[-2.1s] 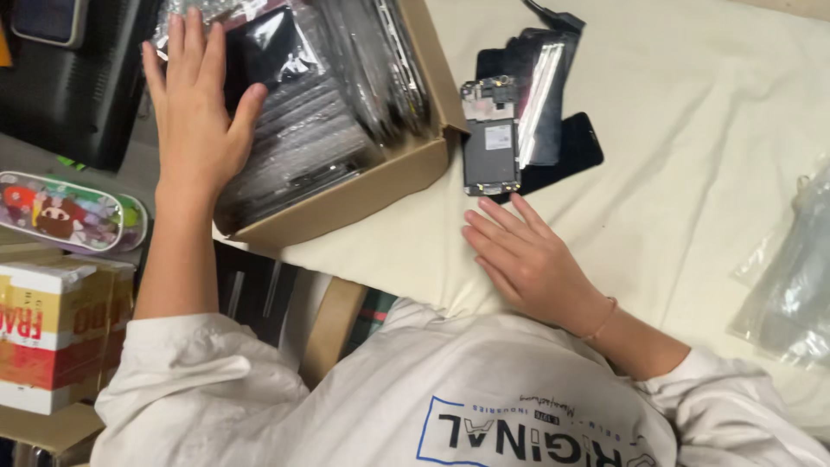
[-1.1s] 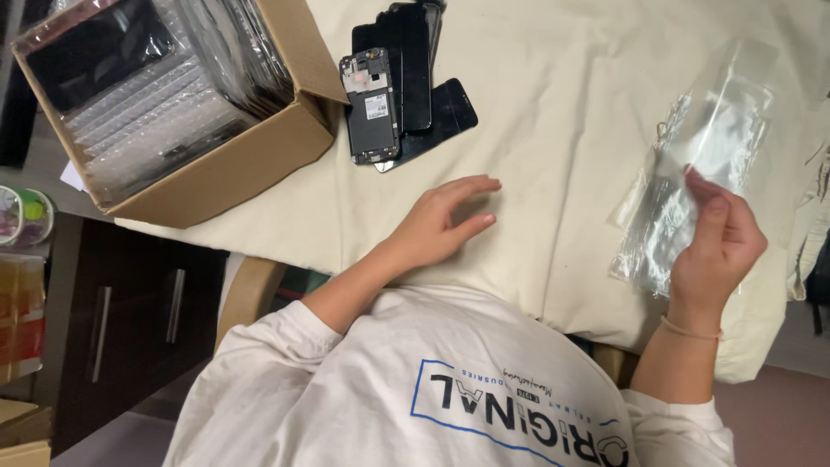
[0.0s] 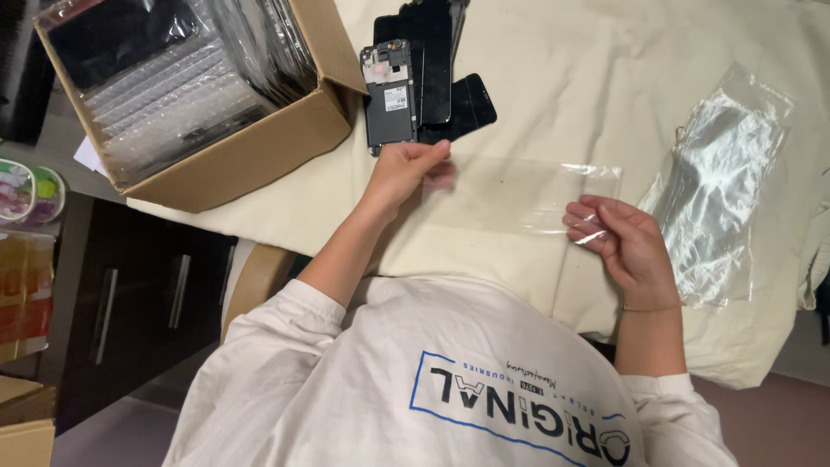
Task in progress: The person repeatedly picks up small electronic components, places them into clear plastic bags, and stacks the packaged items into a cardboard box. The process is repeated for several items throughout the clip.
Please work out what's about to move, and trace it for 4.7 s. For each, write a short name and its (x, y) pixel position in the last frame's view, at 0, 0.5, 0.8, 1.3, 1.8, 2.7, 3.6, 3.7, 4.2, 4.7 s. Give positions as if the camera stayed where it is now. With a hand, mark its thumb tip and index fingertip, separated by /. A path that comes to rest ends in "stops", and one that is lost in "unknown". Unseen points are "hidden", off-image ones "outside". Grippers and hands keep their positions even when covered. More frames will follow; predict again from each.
gray phone frame panel: (389, 96) (389, 96) (389, 96) (389, 96) (389, 96) (389, 96) (389, 96) (386, 98) (383, 61) (431, 34)
clear plastic bag: (521, 196) (523, 201) (523, 202) (521, 194) (517, 194) (504, 210) (479, 206) stops
left hand: (451, 147)/(450, 155) (438, 186)/(438, 169) (432, 171)/(431, 159) (431, 170)/(431, 152) (477, 186)/(472, 156) (403, 197)/(404, 194) (382, 164)/(390, 138) (381, 158)/(390, 143) (388, 122)/(402, 92) (389, 48)/(394, 14)
right hand: (604, 209)/(586, 202) (606, 205)/(597, 199) (599, 204)/(606, 205) (603, 203)/(606, 203) (476, 223)/(515, 183) (583, 193)/(572, 189) (550, 203)/(587, 174) (546, 208)/(574, 181) (541, 207)/(556, 188) (533, 204)/(549, 179)

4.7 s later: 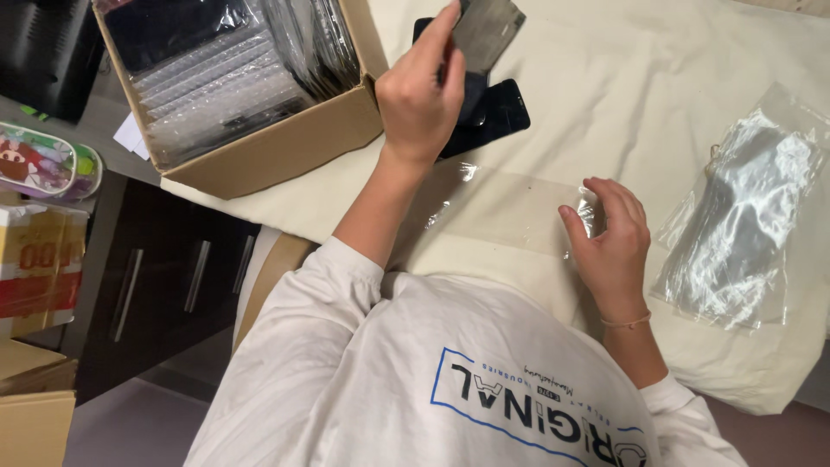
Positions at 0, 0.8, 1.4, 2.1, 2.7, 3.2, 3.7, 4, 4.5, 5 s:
gray phone frame panel: (482, 32) (699, 235) (660, 238) (672, 240) (685, 223) (683, 223) (665, 230) (658, 230) (639, 238) (582, 227)
clear plastic bag: (512, 210) (496, 203) (494, 208) (494, 211) (494, 216) (504, 216) (505, 218) (510, 216) (514, 206) (528, 204)
left hand: (441, 44)/(453, 9) (602, 233)/(584, 223) (580, 220)/(578, 227) (586, 207)/(583, 178) (574, 210)/(568, 212) (589, 212)/(599, 203) (598, 196)/(600, 205) (600, 204)/(565, 181) (613, 192)/(610, 204) (643, 204)/(650, 203)
right hand: (567, 208)/(587, 184) (737, 256)/(748, 245) (695, 256)/(700, 245) (709, 261)/(712, 252) (728, 244)/(731, 233) (725, 243)/(731, 229) (707, 249)/(715, 240) (698, 249)/(701, 238) (681, 251)/(684, 237) (621, 227)/(621, 218)

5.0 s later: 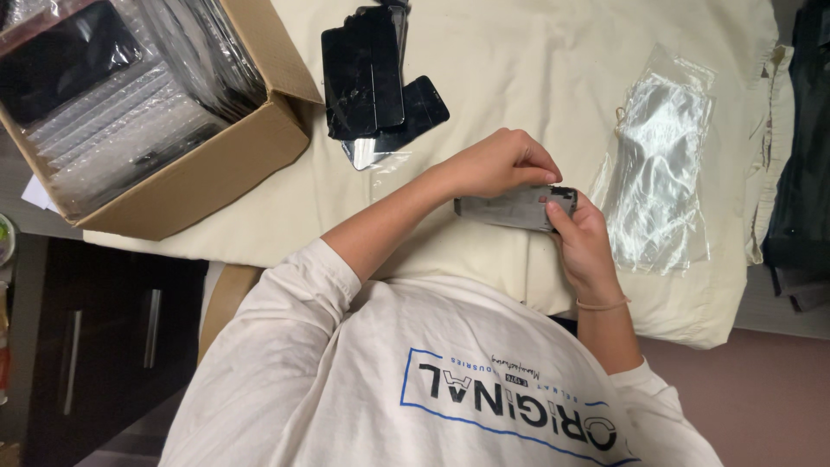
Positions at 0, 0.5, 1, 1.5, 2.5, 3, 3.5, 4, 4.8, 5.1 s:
gray phone frame panel: (516, 208) (545, 191) (514, 186) (492, 191) (510, 196) (494, 180) (491, 182) (490, 175) (487, 163) (415, 222)
clear plastic bag: (460, 195) (489, 176) (484, 169) (482, 182) (513, 187) (504, 170) (485, 156) (486, 159) (487, 163) (414, 219)
left hand: (558, 175)/(565, 174) (365, 67)/(463, 87) (413, 120)/(515, 144) (416, 124)/(518, 147) (460, 195)/(466, 180) (467, 190)/(472, 155) (484, 176)/(453, 117) (500, 166)/(513, 163) (445, 143)/(462, 141) (402, 174)/(419, 177)
right hand: (548, 201)/(547, 193) (594, 190)/(587, 183) (569, 194)/(557, 186) (555, 196)/(559, 189) (722, 128)/(662, 118) (533, 168)/(535, 153) (527, 168)/(515, 166) (570, 157)/(543, 147) (529, 174)/(526, 160) (433, 199)/(424, 190)

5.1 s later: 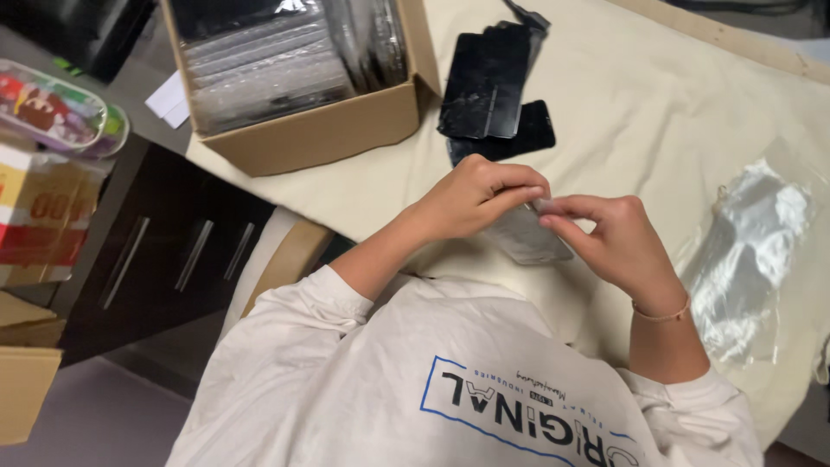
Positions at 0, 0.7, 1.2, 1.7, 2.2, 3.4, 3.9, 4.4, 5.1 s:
gray phone frame panel: (528, 233) (385, 43) outside outside (252, 78) (264, 90) hidden hidden hidden
clear plastic bag: (528, 231) (386, 40) outside outside (252, 78) (264, 90) hidden hidden hidden
clear plastic bag: hidden hidden hidden hidden hidden hidden hidden (785, 225) (620, 220)
left hand: (540, 186)/(555, 193) (301, 115)/(294, 98) (303, 112)/(288, 86) (318, 115)/(271, 83) (303, 123)/(266, 91) (214, 91)/(219, 100) (309, 65)/(320, 61) (576, 267)/(589, 254) (547, 194)/(564, 200)
right hand: (547, 218)/(540, 207) (418, 23)/(418, 22) outside outside (293, 66)/(273, 71) (301, 75)/(307, 83) (484, 134)/(479, 122) (737, 268)/(749, 252) (634, 231)/(617, 242)

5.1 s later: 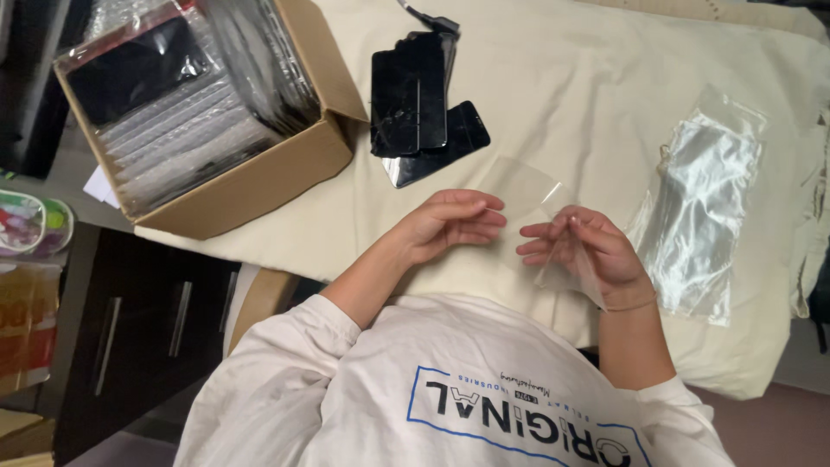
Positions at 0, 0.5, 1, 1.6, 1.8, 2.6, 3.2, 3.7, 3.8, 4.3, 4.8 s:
clear plastic bag: (545, 221) (466, 228) (437, 234) (439, 241) (439, 241) (423, 243) (443, 231) (471, 205) (471, 208) (467, 209) (474, 197)
black phone screen with flex cable: (423, 92) (423, 92) (423, 92) (430, 89) (479, 80) (664, 161) (648, 181) (680, 172) (673, 172) (635, 183) (629, 175)
left hand: (481, 203)/(501, 204) (399, 181)/(397, 175) (365, 227)/(353, 198) (413, 192)/(404, 159) (462, 200)/(463, 173) (530, 237)/(502, 216) (517, 198)/(516, 202) (539, 166)/(542, 160) (543, 171)/(547, 166) (546, 146)/(528, 171) (538, 158)/(538, 158)
right hand: (574, 220)/(559, 234) (551, 218)/(549, 204) (530, 216)/(553, 192) (452, 116)/(456, 112) (526, 92)/(529, 86) (703, 173)/(698, 177) (692, 188)/(721, 174) (734, 175)/(771, 160) (727, 173)/(762, 158) (685, 176)/(710, 155) (664, 180)/(690, 174)

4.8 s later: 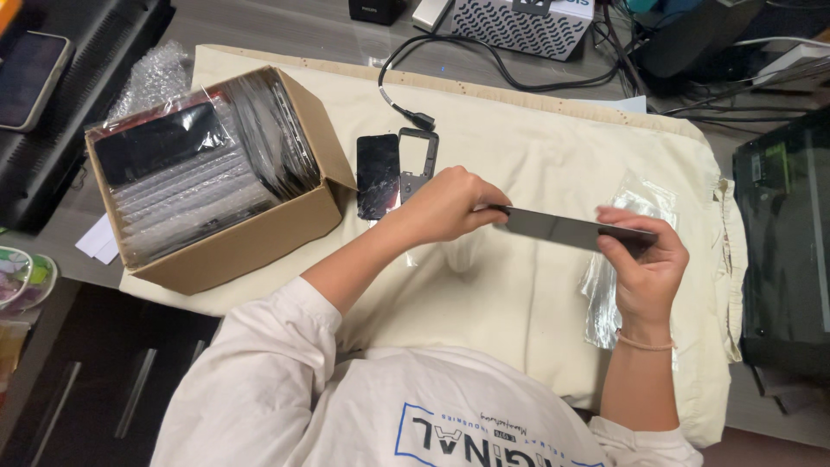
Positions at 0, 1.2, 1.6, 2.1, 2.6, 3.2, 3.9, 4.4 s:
clear plastic bag: (454, 240) (500, 174) (499, 182) (473, 205) (472, 225) (474, 253) (467, 248) (453, 244)
black phone screen with flex cable: (575, 230) (593, 203) (600, 204) (593, 204) (576, 206) (508, 252) (502, 252) (483, 251)
left hand: (503, 216)/(503, 217) (512, 215)/(510, 214) (518, 222)/(510, 220) (523, 221)/(521, 202) (514, 207)/(522, 202) (518, 233)/(511, 229) (435, 197)/(502, 211) (419, 184)/(489, 194)
right hand: (601, 233)/(619, 228) (550, 203)/(568, 189) (554, 201)/(575, 191) (536, 210)/(563, 187) (575, 210)/(584, 188) (578, 228)/(572, 224) (564, 228)/(557, 226) (550, 253)/(531, 237)

